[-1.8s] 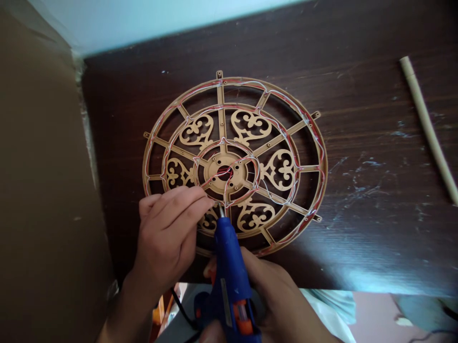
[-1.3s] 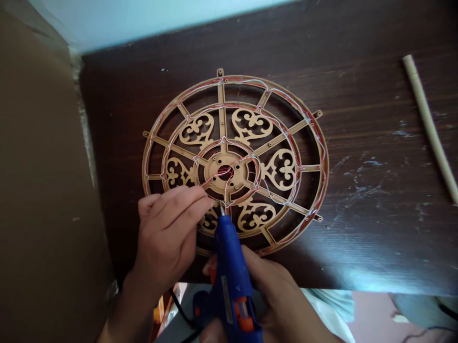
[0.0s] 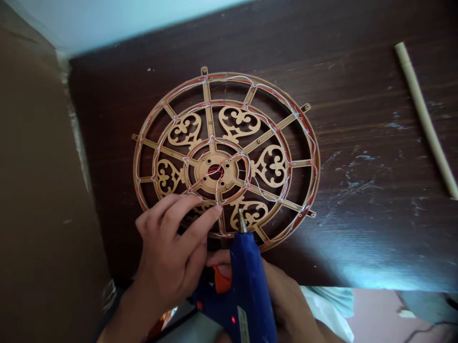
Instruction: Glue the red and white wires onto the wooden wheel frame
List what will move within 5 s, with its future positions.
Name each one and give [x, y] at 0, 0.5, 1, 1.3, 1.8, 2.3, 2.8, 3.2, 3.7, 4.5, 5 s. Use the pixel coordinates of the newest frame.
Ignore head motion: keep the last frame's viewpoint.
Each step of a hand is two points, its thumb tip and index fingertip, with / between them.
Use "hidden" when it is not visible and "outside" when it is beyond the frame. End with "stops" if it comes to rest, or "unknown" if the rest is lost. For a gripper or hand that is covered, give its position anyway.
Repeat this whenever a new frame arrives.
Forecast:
left hand: [193, 229]/[218, 209] [196, 228]/[220, 210] [193, 229]/[219, 213] [195, 230]/[220, 212] [193, 230]/[219, 214] [195, 230]/[220, 210] [202, 227]/[220, 209] [204, 226]/[221, 210] [195, 207]/[195, 190] [213, 188]/[211, 142] [221, 186]/[216, 141]
right hand: outside/[206, 269] outside/[204, 269] outside/[205, 267] [211, 342]/[210, 269] [211, 338]/[208, 268] [210, 337]/[207, 272] [207, 339]/[210, 276] outside/[209, 270] outside/[210, 263] outside/[211, 273] outside/[210, 278]

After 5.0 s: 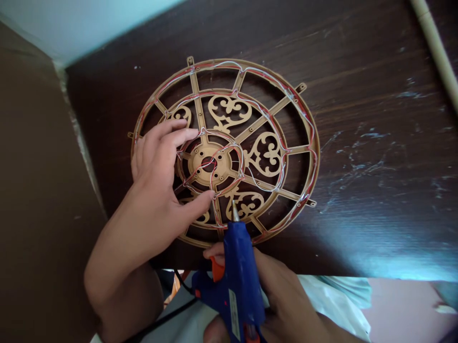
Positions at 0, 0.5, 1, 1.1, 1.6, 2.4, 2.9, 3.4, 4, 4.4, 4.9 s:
blue hot glue gun: [238, 279] [226, 276] [219, 275] stops
left hand: [211, 177]/[204, 132] [209, 183]/[200, 134] [206, 181]/[202, 136] [206, 180]/[202, 136] [207, 180]/[202, 139] [206, 182]/[201, 144] [208, 183]/[203, 145] [209, 184]/[204, 144] [209, 182]/[199, 147] [207, 182]/[196, 146] [206, 183]/[195, 145]
right hand: [198, 341]/[207, 266] [189, 331]/[210, 289] [190, 322]/[205, 272] [190, 321]/[203, 272] [195, 317]/[206, 279] [182, 321]/[204, 279] [183, 322]/[205, 277] [183, 317]/[202, 274] [184, 315]/[203, 274] [184, 312]/[204, 275] [186, 311]/[207, 276]

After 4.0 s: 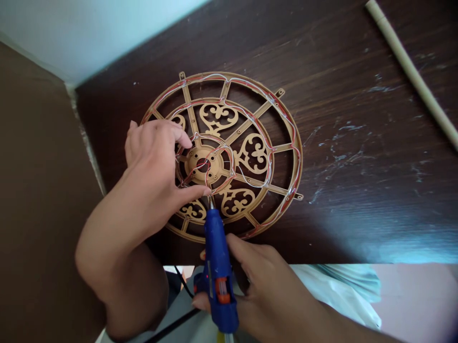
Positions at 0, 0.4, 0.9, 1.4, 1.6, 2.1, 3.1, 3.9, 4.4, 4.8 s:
blue hot glue gun: [218, 265] [218, 266] [217, 266] [218, 269] [218, 268] [219, 270] [221, 274] [232, 288] [237, 282] [240, 273]
right hand: [187, 304]/[205, 267] [187, 302]/[206, 268] [189, 301]/[208, 270] [191, 303]/[211, 275] [189, 301]/[210, 274] [188, 307]/[204, 268] [194, 319]/[206, 275] [198, 331]/[214, 284] [200, 327]/[212, 271] [201, 308]/[212, 252]

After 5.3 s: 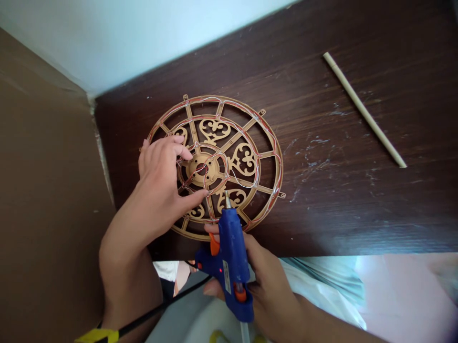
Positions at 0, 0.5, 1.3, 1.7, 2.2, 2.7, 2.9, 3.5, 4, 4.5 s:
blue hot glue gun: [231, 259] [232, 259] [232, 258] [232, 258] [234, 258] [230, 256] [231, 258] [242, 275] [210, 284] [162, 251]
left hand: [200, 186]/[191, 163] [201, 187]/[193, 167] [201, 188]/[194, 168] [202, 187]/[195, 167] [202, 191]/[194, 167] [200, 190]/[196, 151] [200, 191]/[196, 151] [201, 191]/[193, 149] [204, 193]/[188, 140] [205, 187]/[186, 134]
right hand: [199, 285]/[207, 237] [199, 289]/[207, 234] [197, 293]/[206, 239] [195, 290]/[206, 243] [196, 288]/[206, 239] [200, 278]/[211, 231] [209, 276]/[213, 232] [227, 285]/[231, 262] [204, 296]/[208, 281] [156, 256]/[162, 263]

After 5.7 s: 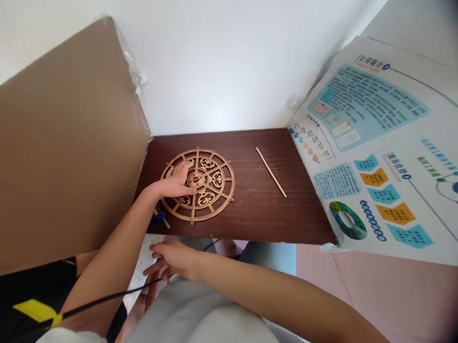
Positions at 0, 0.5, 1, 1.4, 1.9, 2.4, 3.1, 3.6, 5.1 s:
left hand: [195, 193]/[194, 165] [194, 192]/[194, 165] [193, 192]/[195, 166] [193, 192]/[195, 166] [192, 192]/[196, 165] [192, 192]/[195, 165] [192, 192]/[195, 165] [192, 189]/[195, 164] [186, 203]/[193, 193]
right hand: [145, 247]/[144, 255] [213, 192]/[209, 194] [207, 192]/[200, 193] [206, 191]/[199, 193] [205, 191]/[199, 192] [205, 190]/[198, 194] stops

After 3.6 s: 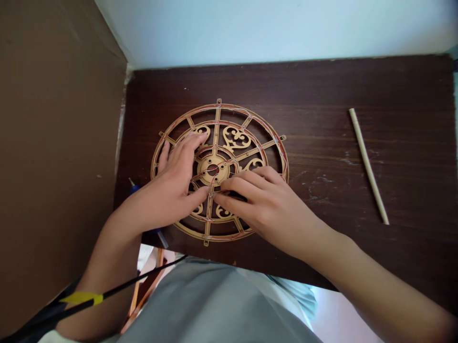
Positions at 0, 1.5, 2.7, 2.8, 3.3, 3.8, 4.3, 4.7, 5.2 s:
left hand: [204, 186]/[210, 138] [193, 209]/[205, 195] [198, 204]/[204, 196] stops

